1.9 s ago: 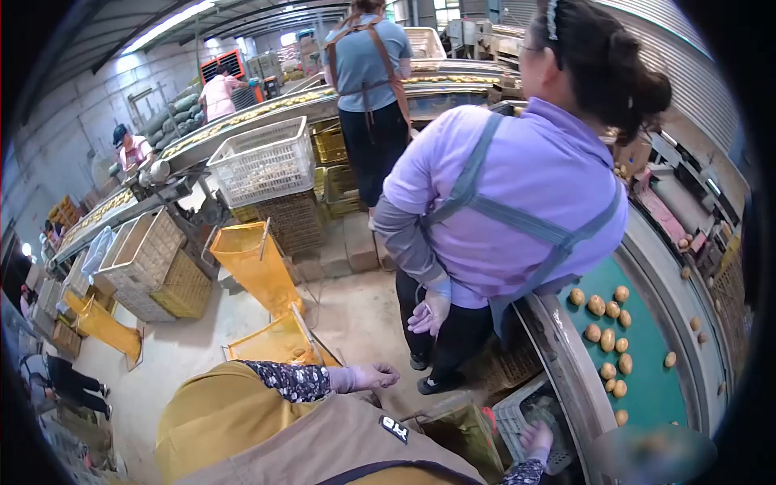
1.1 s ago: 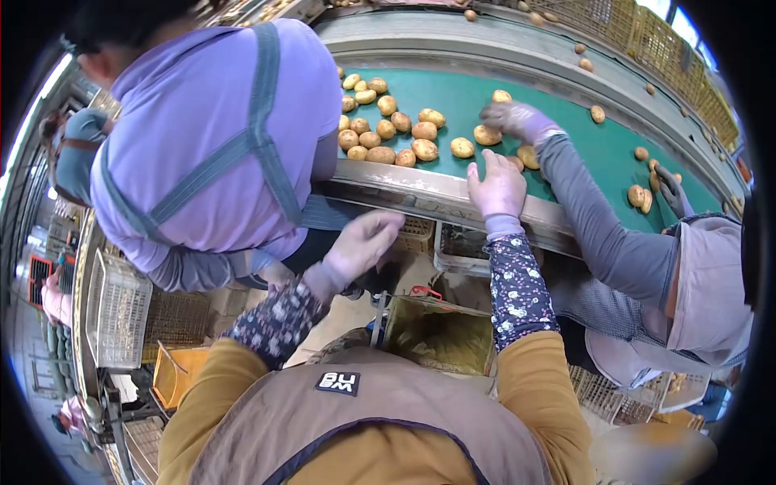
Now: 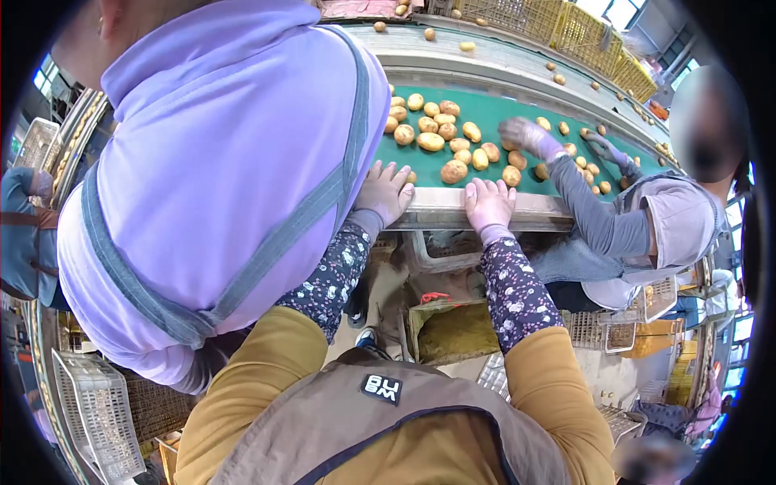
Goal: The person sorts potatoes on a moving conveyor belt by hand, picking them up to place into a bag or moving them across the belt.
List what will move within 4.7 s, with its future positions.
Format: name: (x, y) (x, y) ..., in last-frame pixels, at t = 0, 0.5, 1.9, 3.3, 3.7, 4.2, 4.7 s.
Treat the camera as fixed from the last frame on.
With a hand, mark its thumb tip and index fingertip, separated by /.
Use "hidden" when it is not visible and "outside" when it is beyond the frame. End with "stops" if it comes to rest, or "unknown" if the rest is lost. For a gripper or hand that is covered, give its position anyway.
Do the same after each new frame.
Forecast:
oval yellow potato: hidden hidden hidden (333, 190) (358, 177) (345, 203) (324, 191)
brown potato: hidden hidden hidden hidden (488, 136) (358, 133) hidden
left hand: (410, 188)/(405, 168) (411, 188)/(405, 178) (379, 181)/(376, 172) (344, 193)/(338, 168) (365, 185)/(365, 165) (345, 208)/(357, 189) (327, 198)/(337, 178)
right hand: (469, 187)/(478, 180) (461, 192)/(474, 178) (473, 199)/(491, 176) (519, 172)/(527, 167) (495, 129)/(490, 122) (357, 114)/(353, 121) (292, 102)/(295, 98)

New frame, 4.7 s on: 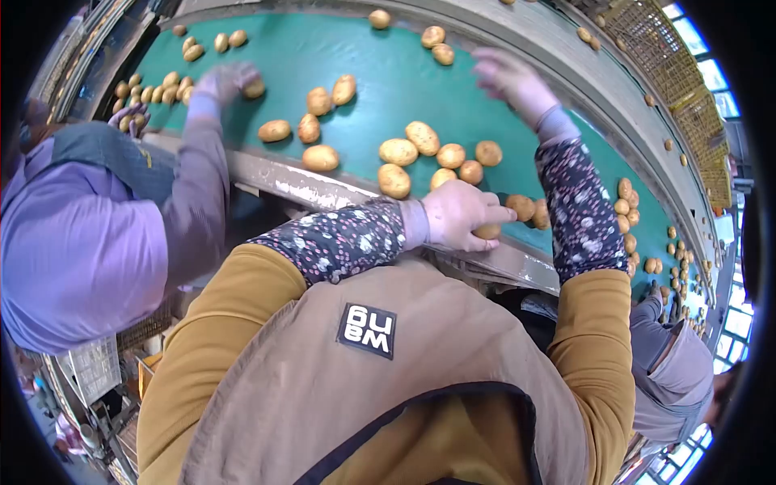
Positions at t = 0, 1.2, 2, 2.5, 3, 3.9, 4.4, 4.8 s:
golden potato: hidden (528, 160) (558, 123) (572, 103) hidden hidden hidden hidden
golden potato: hidden (317, 125) (457, 165) (555, 36) hidden hidden hidden hidden
handful of small potatoes: hidden hidden (415, 83) (415, 83) (509, 120) (505, 155) (462, 193) (494, 188)
left hand: (493, 248)/(509, 219) (312, 220)/(319, 217) (366, 188)/(366, 171) (365, 182)/(367, 162) (379, 194)/(389, 175) (325, 131)/(328, 122) (384, 144)/(385, 122) (330, 71)/(333, 60)
right hand: (479, 67)/(471, 55) (533, 142)/(525, 133) (452, 180)/(455, 146) (572, 65)/(555, 63) (503, 126)/(503, 114) (499, 151)/(499, 136) (454, 205)/(457, 173) (474, 187)/(479, 182)

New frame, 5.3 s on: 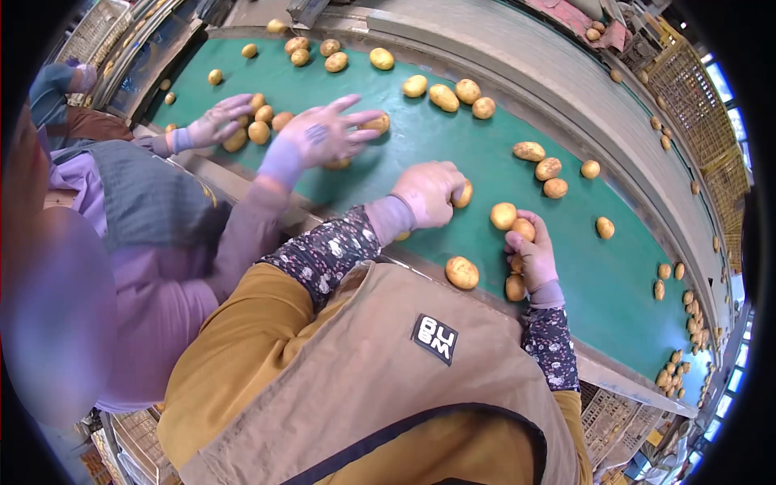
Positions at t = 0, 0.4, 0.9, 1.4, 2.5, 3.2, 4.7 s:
handful of small potatoes: (521, 232) (567, 204) (592, 178) (623, 195) (584, 188) (553, 201) (595, 270)
left hand: (449, 206)/(451, 197) (465, 209)/(472, 185) (444, 219)/(461, 209) (437, 233)/(454, 220) (423, 230)/(441, 220) (480, 177)/(494, 157) (498, 233)/(508, 220)
right hand: (510, 232)/(515, 216) (546, 203)/(552, 194) (572, 169)/(577, 163) (622, 188)/(619, 180) (572, 179)/(571, 175) (572, 183)/(542, 184) (612, 270)/(592, 241)

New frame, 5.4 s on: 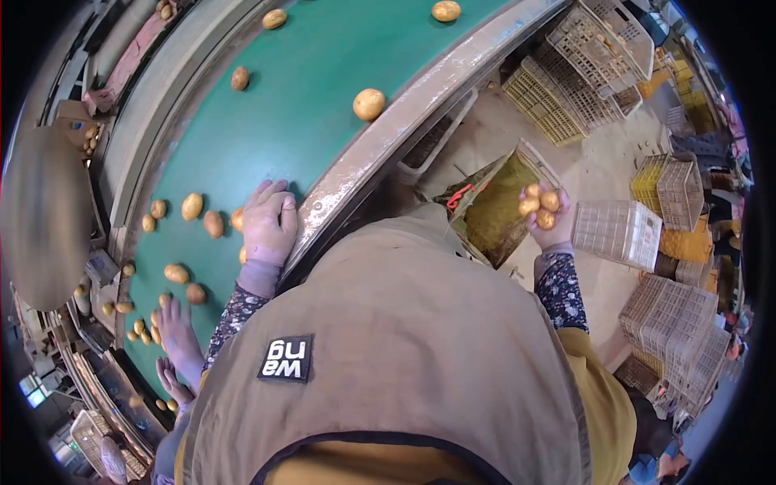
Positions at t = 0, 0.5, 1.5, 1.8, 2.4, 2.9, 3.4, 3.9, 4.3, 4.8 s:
handful of round potatoes: hidden hidden (239, 98) (268, 84) (260, 143) (257, 216) (328, 52) (279, 167) (289, 159) (206, 234)
small yellow potato: hidden hidden hidden (270, 276) (251, 266) (231, 254) hidden hidden hidden hidden
left hand: (288, 199)/(289, 195) (371, 194)/(362, 178) (283, 264)/(275, 243) (275, 272)/(259, 258) (248, 285)/(244, 276) (213, 277)/(213, 242) (253, 292)/(224, 290) (237, 274)/(217, 264) (235, 279)/(215, 277) (316, 265)/(298, 243)
right hand: (564, 190)/(539, 179) (520, 108)/(517, 84) (239, 101)/(224, 91) (244, 89)/(254, 88) (271, 215)/(238, 224) (254, 242)/(229, 219) (328, 63)/(312, 43) (279, 185)/(272, 168) (283, 179)/(283, 161) (213, 250)/(197, 231)

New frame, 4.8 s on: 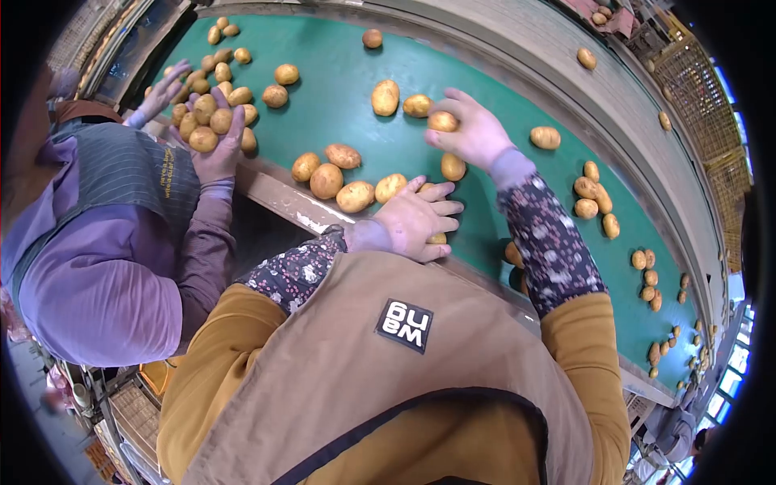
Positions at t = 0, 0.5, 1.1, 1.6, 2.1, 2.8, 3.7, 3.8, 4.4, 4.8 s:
handful of round potatoes: (443, 122) (488, 146) (480, 185) (527, 189) (542, 209) (503, 107) (471, 214) (457, 241) (560, 238) (598, 247)
dark-spotted potato: hidden hidden (361, 151) (323, 161) (314, 204) hidden hidden hidden hidden hidden
oval tan potato: hidden hidden hidden hidden hidden (277, 135) (277, 135) (277, 135) (461, 211) (544, 80)
left hand: (441, 254)/(453, 226) (381, 143)/(395, 114) (385, 155)/(374, 126) (340, 152)/(340, 145) (307, 190)/(313, 191) (374, 145)/(379, 142) (417, 183)/(423, 143) (445, 195)/(455, 116) (453, 227)/(458, 194) (554, 42)/(554, 49)
right hand: (429, 135)/(437, 108) (523, 118)/(474, 110) (482, 165)/(458, 157) (544, 157)/(517, 164) (557, 183)/(539, 180) (485, 102)/(494, 96) (493, 176)/(455, 178) (479, 181)/(431, 184) (602, 242)/(580, 198) (626, 245)/(610, 214)

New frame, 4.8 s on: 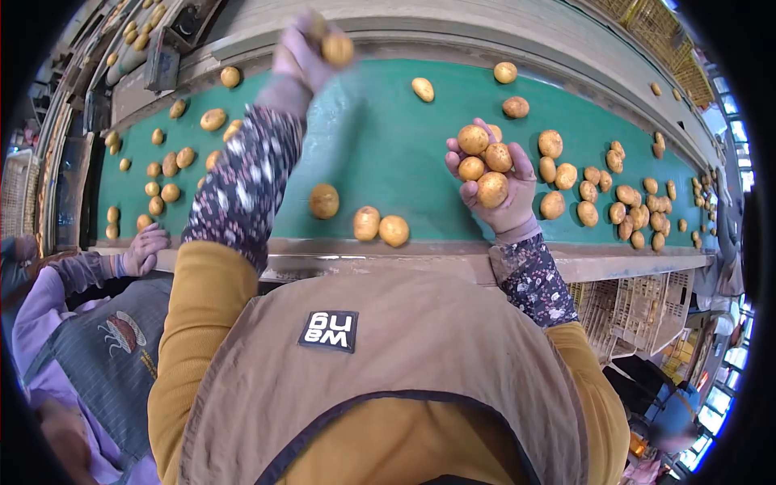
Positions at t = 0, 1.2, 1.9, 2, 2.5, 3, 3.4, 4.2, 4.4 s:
handful of round potatoes: (483, 164) (601, 250) (485, 351) hidden hidden hidden hidden hidden hidden
oval tan potato: (337, 48) hidden outside outside outside hidden hidden hidden hidden
small golden potatoes: hidden (347, 63) (347, 63) (347, 63) (347, 63) (347, 63) (418, 91) (519, 151) (484, 166)
left hand: (312, 13)/(329, 15) (393, 201)/(404, 175) (377, 212)/(388, 190) (381, 227)/(398, 199) (329, 192)/(345, 168) (359, 203)/(371, 191) (370, 212)/(397, 196) (350, 202)/(371, 173) (345, 209)/(358, 194)
right hand: (515, 141)/(477, 121) (640, 253)/(615, 208) (530, 361)/(517, 355) (555, 347)/(541, 329) (473, 196)/(484, 162) (478, 110)/(484, 91) (453, 100)/(450, 88) (470, 164)/(476, 148) (498, 177)/(506, 158)

